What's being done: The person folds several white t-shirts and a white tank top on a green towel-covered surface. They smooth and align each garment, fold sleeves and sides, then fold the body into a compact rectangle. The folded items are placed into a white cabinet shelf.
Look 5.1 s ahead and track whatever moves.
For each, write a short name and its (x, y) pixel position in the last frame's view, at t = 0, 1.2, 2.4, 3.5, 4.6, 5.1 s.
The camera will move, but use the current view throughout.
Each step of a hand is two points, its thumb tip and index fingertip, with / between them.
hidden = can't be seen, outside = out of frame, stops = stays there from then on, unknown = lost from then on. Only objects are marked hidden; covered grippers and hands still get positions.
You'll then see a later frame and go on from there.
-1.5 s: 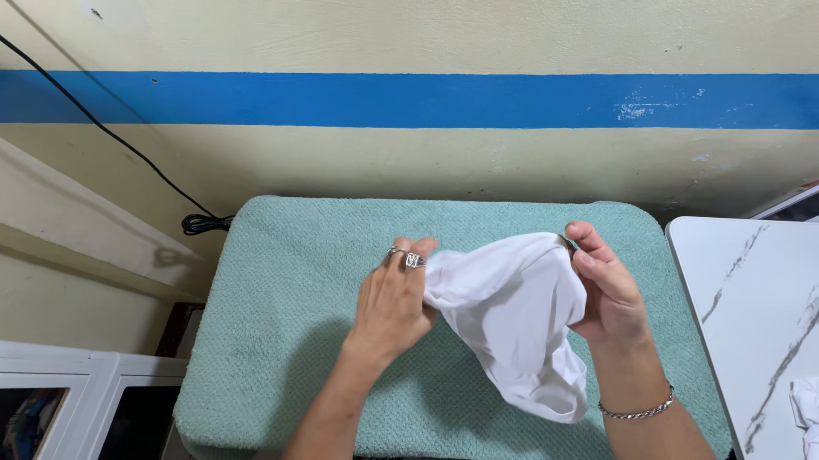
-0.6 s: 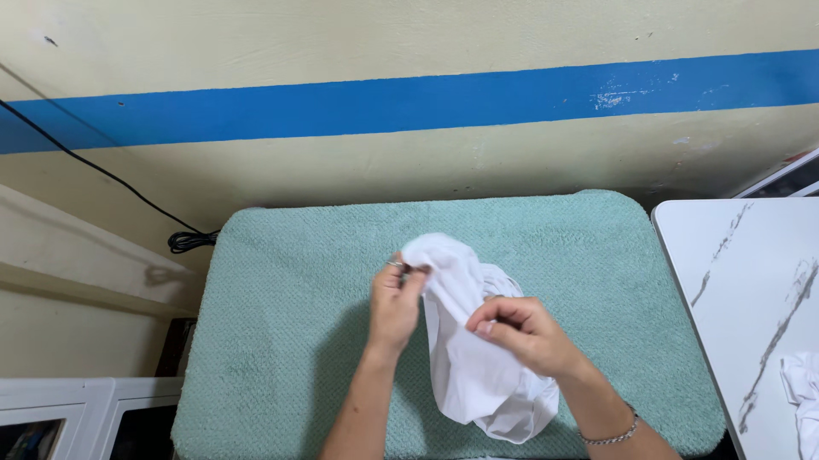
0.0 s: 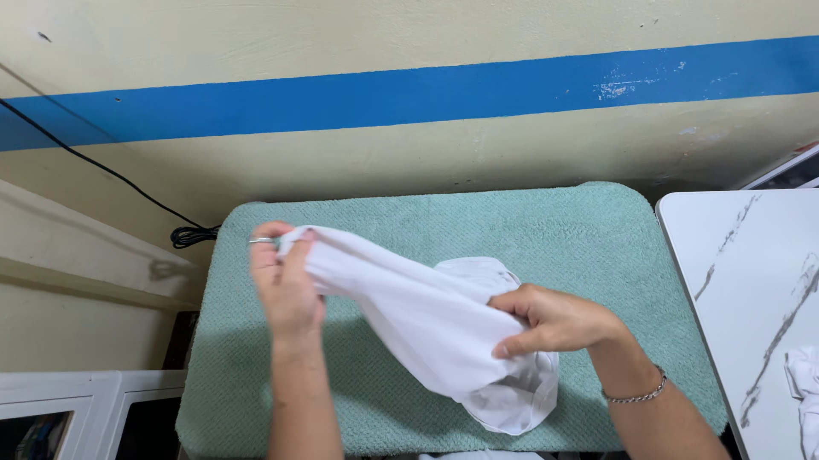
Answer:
white t-shirt: (442, 326) (470, 324) (468, 336) (467, 332) (460, 343) (461, 339)
left hand: (307, 236)/(289, 229) (459, 327)/(462, 333) (445, 305)/(432, 303) (448, 326)/(445, 305) (448, 311)/(450, 288) (446, 306)/(455, 292)
right hand: (497, 347)/(493, 328) (528, 284)/(515, 278) (496, 275)/(480, 268) (511, 252)/(497, 257) (471, 300)/(465, 297) (493, 278)/(486, 285)

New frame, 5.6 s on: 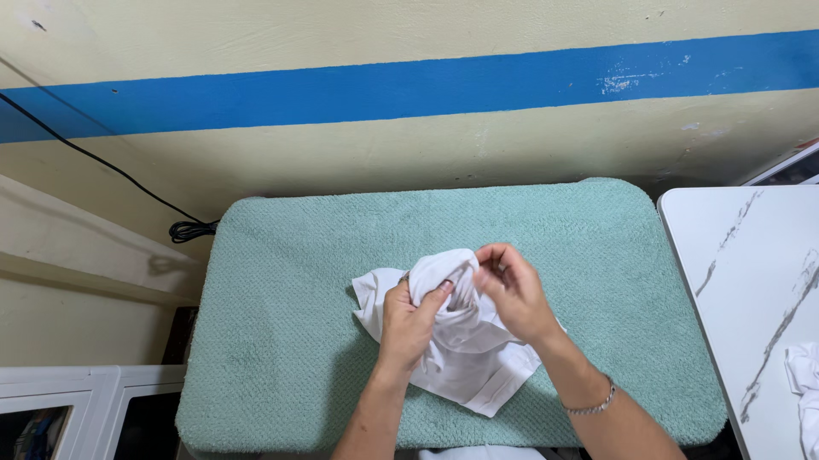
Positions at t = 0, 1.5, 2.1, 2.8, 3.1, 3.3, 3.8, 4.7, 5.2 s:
white t-shirt: (461, 335) (457, 297) (457, 290) (453, 260) (485, 276) (498, 296) (448, 286) (436, 276) (438, 275)
left hand: (448, 285)/(453, 273) (424, 235)/(422, 255) (273, 228)/(278, 245) (374, 331)/(363, 330) (393, 363)/(385, 338) (416, 390)/(400, 380) (341, 322)/(332, 320) (556, 159)/(564, 158) (580, 244)/(576, 216)
right hand: (481, 274)/(478, 263) (483, 301)/(486, 234) (635, 230)/(636, 219) (538, 309)/(542, 306) (650, 308)/(635, 300) (650, 365)/(646, 362) (608, 344)/(611, 334) (546, 373)/(548, 380) (573, 246)/(583, 223)

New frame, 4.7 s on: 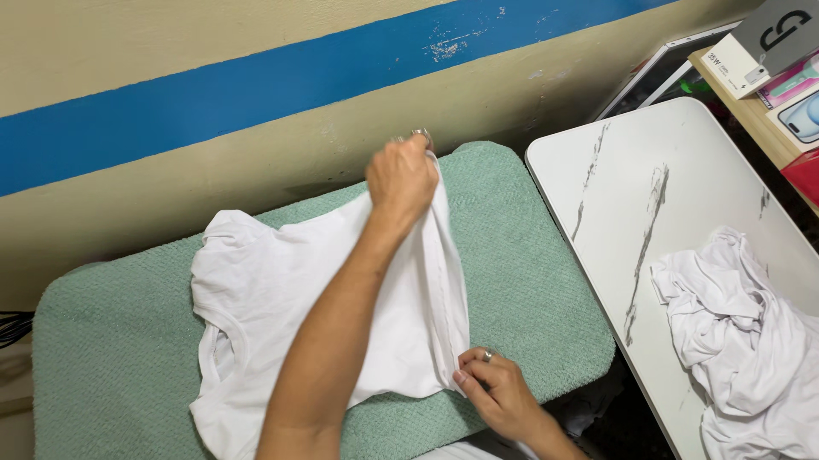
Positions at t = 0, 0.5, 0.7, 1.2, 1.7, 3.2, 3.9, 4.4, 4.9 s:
white t-shirt: (320, 313) (316, 316) (344, 313) (260, 167) (356, 322) (359, 349) (350, 318) (358, 305) (337, 309)
left hand: (416, 155)/(426, 151) (448, 246)/(440, 216) (300, 226)/(255, 205) outside outside/(243, 456) (206, 304)/(190, 302) (179, 257)/(160, 257) (382, 208)/(370, 201) (439, 182)/(434, 174)
right hand: (457, 377)/(462, 382) (449, 245)/(454, 218) (484, 244)/(482, 235) (554, 74)/(544, 75) (545, 359)/(531, 353) (482, 230)/(476, 225) (474, 173)/(467, 166) (532, 312)/(534, 305) (529, 365)/(535, 360)

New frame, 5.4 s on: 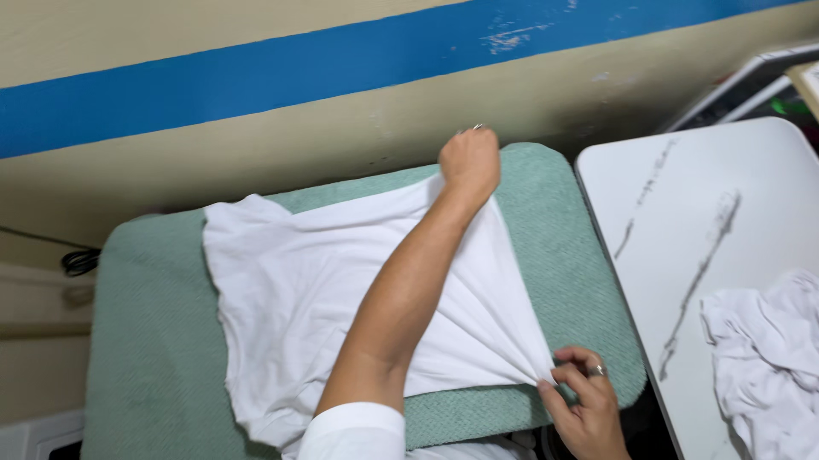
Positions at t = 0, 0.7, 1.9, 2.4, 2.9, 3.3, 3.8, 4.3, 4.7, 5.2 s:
white t-shirt: (358, 300) (379, 289) (410, 292) (411, 288) (410, 282) (408, 286) (410, 281) (393, 286) (386, 294) (382, 298)
left hand: (480, 148)/(485, 148) (497, 144)/(495, 141) (270, 196)/(262, 199) (276, 249)/(262, 249) (261, 244)/(256, 258) (263, 237)/(250, 239) (277, 371)/(264, 365) (284, 371)/(262, 378) (251, 394)/(250, 396) (256, 387)/(256, 396)
right hand: (541, 382)/(547, 377) (565, 374)/(573, 382) (513, 166)/(522, 167) (512, 179)/(535, 170) (524, 173)/(541, 172) (523, 172)/(540, 172) (551, 339)/(593, 316) (412, 410)/(424, 369) (328, 452)/(327, 433) outside

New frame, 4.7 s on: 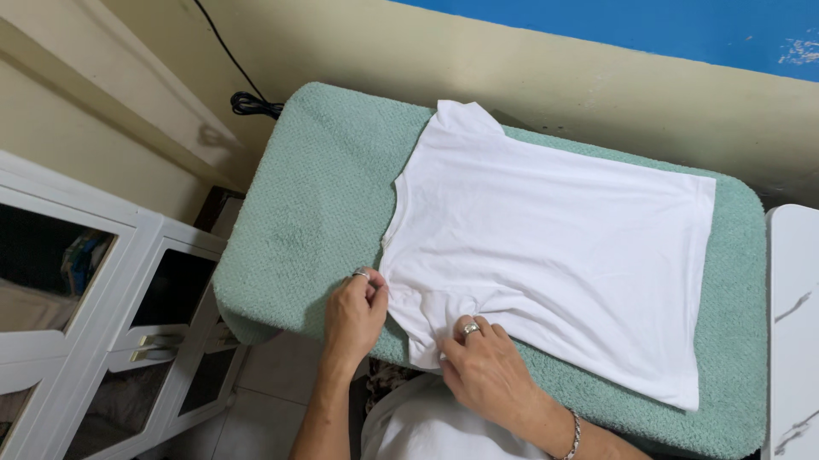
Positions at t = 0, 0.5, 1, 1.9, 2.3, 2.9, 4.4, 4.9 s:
white t-shirt: (544, 249) (540, 252) (535, 257) (554, 258) (536, 266) (547, 272) (539, 251) (539, 251)
left hand: (385, 286)/(380, 288) (386, 283)/(381, 291) (374, 284)/(368, 273) (425, 354)/(429, 340) (431, 368)/(427, 339) (434, 126)/(411, 136) (646, 213)/(659, 189) (722, 195)/(711, 151)
right hand: (446, 364)/(448, 348) (398, 386)/(403, 378) (471, 387)/(478, 381) (763, 411)/(749, 407) (697, 426)/(693, 423) (689, 178)/(706, 204) (600, 261)/(643, 228) (669, 395)/(713, 377)

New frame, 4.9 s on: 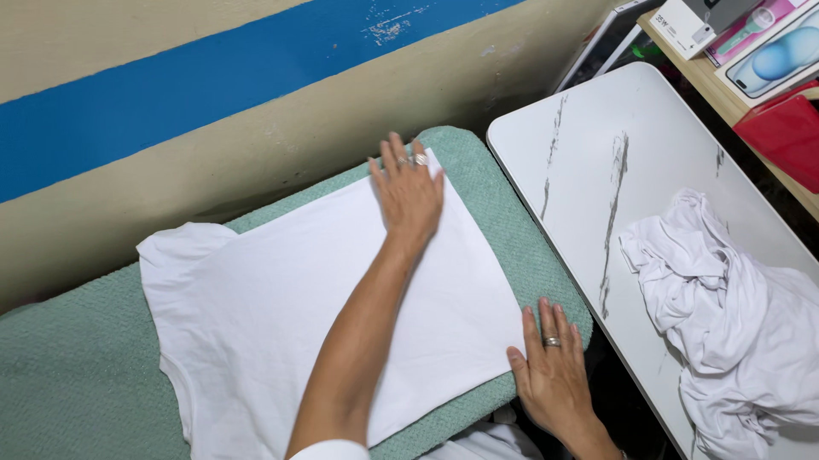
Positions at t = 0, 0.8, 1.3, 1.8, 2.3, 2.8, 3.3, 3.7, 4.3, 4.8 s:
white t-shirt: (326, 319) (326, 319) (326, 319) (326, 319) (338, 312) (344, 283) (333, 279) stops
left hand: (442, 168)/(414, 137) (219, 310)/(201, 283) (234, 351)/(200, 317) outside outside/(188, 458) (197, 420)/(195, 423) (196, 426)/(191, 431) (201, 423)/(192, 439) (203, 427)/(194, 447) (205, 418)/(180, 431)
right hand: (512, 349)/(531, 309) (366, 327)/(355, 287) (398, 250)/(405, 204) (506, 384)/(500, 343) (539, 297)/(524, 300) (506, 285)/(516, 281) (501, 268)/(503, 279) (502, 271)/(518, 286) (491, 250)/(504, 239) (485, 270)/(504, 239)

